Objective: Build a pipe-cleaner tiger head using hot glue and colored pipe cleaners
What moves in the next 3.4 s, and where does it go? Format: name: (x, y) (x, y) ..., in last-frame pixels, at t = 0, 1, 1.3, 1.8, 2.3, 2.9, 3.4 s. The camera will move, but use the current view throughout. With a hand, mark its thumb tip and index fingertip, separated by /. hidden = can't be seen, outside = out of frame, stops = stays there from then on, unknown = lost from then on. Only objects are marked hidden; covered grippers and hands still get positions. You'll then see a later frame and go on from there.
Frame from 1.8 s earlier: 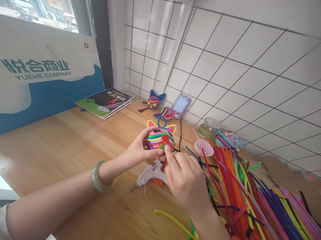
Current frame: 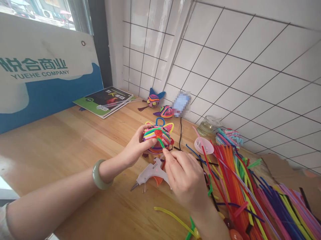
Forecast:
left hand: (157, 139)/(154, 127) (157, 138)/(154, 127) (157, 138)/(154, 127) (158, 140)/(154, 128) (159, 139)/(155, 127) (153, 132)/(157, 129) (162, 144)/(158, 128)

